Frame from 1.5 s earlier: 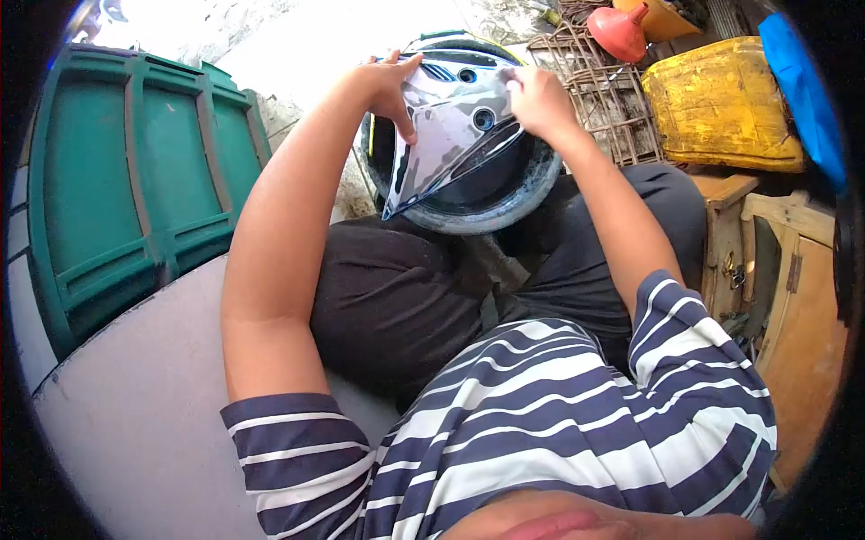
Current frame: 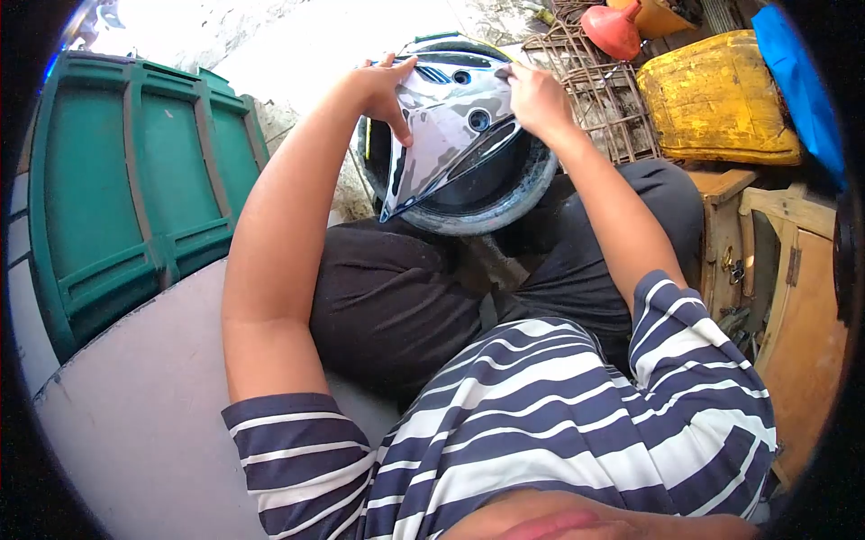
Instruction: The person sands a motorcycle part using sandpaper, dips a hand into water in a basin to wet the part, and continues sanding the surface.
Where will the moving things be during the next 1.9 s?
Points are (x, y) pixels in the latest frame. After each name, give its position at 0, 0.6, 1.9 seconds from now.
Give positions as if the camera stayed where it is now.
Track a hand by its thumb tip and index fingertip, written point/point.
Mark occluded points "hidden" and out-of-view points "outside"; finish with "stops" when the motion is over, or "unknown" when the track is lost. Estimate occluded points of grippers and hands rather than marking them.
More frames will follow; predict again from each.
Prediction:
right hand: (509, 77)/(504, 74) (507, 81)/(501, 77) (492, 82)/(477, 78)

